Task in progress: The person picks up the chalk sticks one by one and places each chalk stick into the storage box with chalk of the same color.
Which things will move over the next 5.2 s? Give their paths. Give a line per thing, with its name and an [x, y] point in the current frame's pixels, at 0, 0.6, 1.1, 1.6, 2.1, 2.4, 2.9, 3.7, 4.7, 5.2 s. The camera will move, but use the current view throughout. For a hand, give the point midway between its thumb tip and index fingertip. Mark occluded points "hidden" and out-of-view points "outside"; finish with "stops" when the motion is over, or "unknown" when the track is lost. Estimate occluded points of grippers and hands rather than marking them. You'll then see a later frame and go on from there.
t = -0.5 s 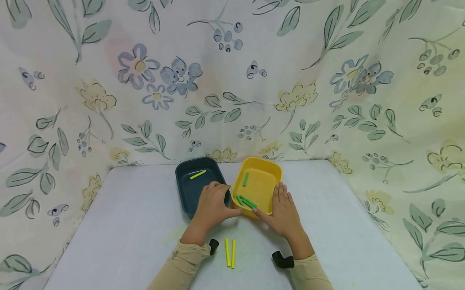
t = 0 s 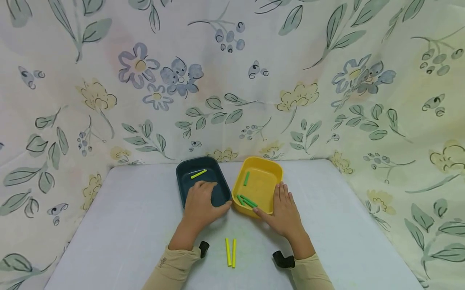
left hand: [223, 194] [206, 194] [202, 193] stops

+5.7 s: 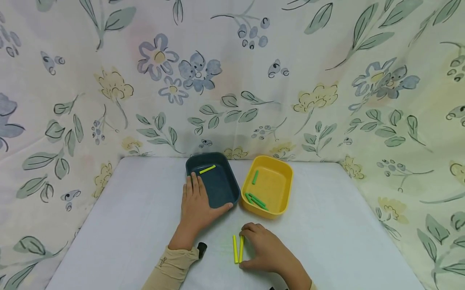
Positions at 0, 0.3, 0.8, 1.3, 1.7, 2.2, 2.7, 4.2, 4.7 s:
yellow chalk stick: [241, 250] [241, 249] [243, 239] [244, 224] [245, 216] [246, 205] [243, 191] [235, 187] [234, 188]
right hand: [238, 252] [238, 251] [241, 239] [242, 224] [242, 216] [244, 204] [242, 190] [234, 186] [231, 187]

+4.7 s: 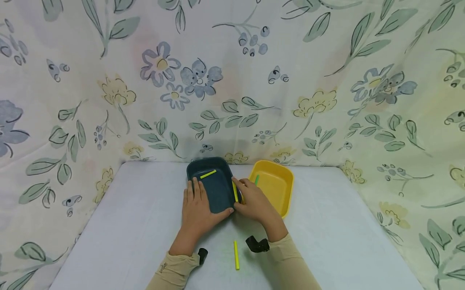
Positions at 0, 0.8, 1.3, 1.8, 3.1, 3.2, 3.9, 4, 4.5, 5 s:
yellow chalk stick: [235, 192] [227, 201] stops
right hand: [232, 191] [233, 194] [233, 204] [233, 217] [235, 248] [235, 250] [237, 262] [237, 262] [231, 258] [233, 262]

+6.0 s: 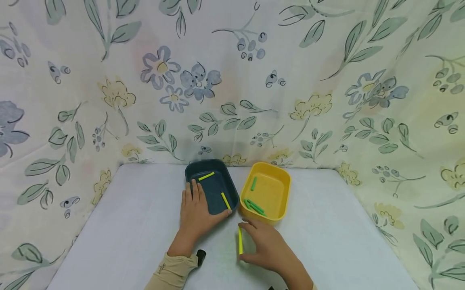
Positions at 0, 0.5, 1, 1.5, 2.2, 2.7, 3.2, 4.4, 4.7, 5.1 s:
yellow chalk stick: [240, 241] [246, 228] [248, 217] [249, 211] [247, 200] [245, 195] [242, 193] [235, 191] [233, 191] [221, 201]
right hand: [238, 243] [243, 230] [246, 219] [248, 213] [246, 201] [242, 195] [240, 193] [232, 191] stops

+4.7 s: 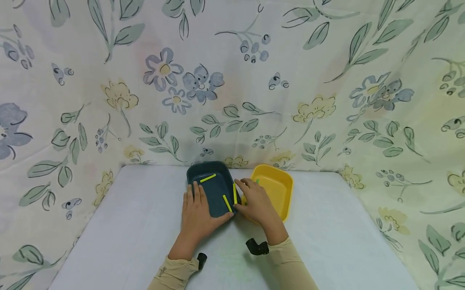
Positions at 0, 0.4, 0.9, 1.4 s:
yellow chalk stick: [235, 193] [222, 204] stops
right hand: [234, 193] [234, 195] [241, 196] [247, 200]

